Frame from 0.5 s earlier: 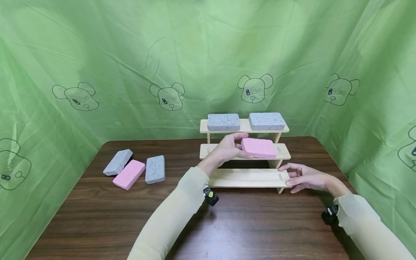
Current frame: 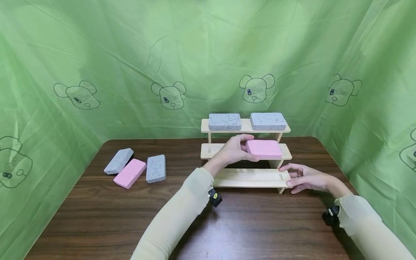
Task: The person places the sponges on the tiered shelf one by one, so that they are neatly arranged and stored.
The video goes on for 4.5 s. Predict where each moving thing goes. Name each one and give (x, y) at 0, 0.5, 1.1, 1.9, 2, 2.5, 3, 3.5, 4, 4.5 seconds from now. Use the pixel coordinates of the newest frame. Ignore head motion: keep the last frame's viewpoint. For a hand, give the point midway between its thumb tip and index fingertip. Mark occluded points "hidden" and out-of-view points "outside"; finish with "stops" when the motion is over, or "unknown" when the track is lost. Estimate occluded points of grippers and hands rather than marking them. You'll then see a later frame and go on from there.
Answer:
left hand: (257, 149) (259, 152) (256, 151) (254, 148) (253, 147) (234, 145) (209, 144) (182, 152) (168, 165) (154, 167)

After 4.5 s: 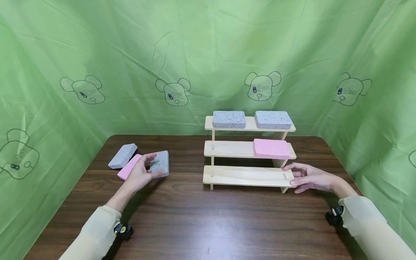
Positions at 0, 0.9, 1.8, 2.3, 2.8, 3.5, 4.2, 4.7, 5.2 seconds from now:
blue-grey speckled sponge: (160, 164) (160, 164) (167, 163) (167, 162) (164, 162) (167, 166) (171, 167) (174, 167) (183, 174)
left hand: (157, 163) (160, 164) (159, 166) (158, 164) (160, 169) (159, 170) (162, 170) (164, 170) (172, 176)

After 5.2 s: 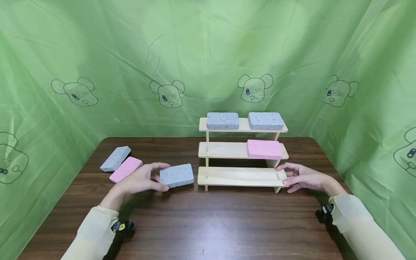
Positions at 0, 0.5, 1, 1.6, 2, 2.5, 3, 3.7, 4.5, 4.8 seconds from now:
blue-grey speckled sponge: (177, 176) (187, 185) (195, 186) (209, 167) (211, 140) (218, 139) (221, 141) (223, 145) stops
left hand: (167, 178) (176, 187) (186, 187) (198, 167) (200, 143) (208, 140) (211, 141) (215, 144) stops

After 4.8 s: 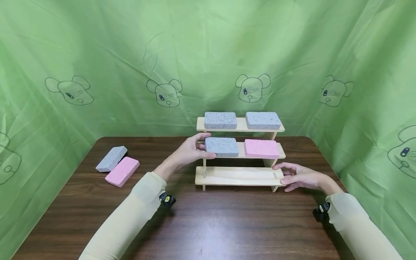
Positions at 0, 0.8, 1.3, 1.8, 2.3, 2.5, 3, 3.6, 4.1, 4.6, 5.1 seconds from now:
left hand: (212, 145) (213, 144) (214, 145) (214, 145) (215, 145) (215, 145) (213, 145) (212, 145) (207, 143) (177, 139) (135, 138)

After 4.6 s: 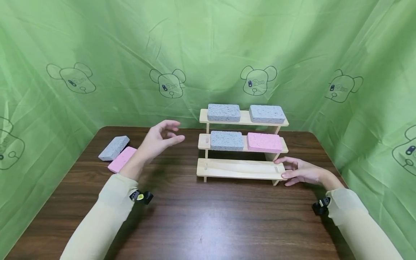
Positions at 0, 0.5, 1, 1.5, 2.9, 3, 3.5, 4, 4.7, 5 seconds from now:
left hand: (180, 131) (137, 129) (106, 136) (98, 148) (107, 153) (106, 153) (105, 155) (102, 155) (101, 160) (103, 160)

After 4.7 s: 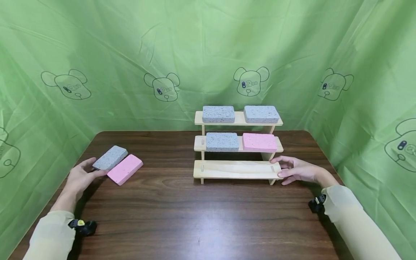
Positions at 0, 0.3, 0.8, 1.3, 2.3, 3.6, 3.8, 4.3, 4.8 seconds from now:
blue-grey speckled sponge: (110, 158) (112, 158) (111, 155) (116, 154) (173, 160) (234, 172) (240, 173) (251, 172) (255, 170)
left hand: (98, 165) (99, 165) (99, 160) (103, 159) (155, 160) (220, 170) (227, 172) (239, 173) (244, 171)

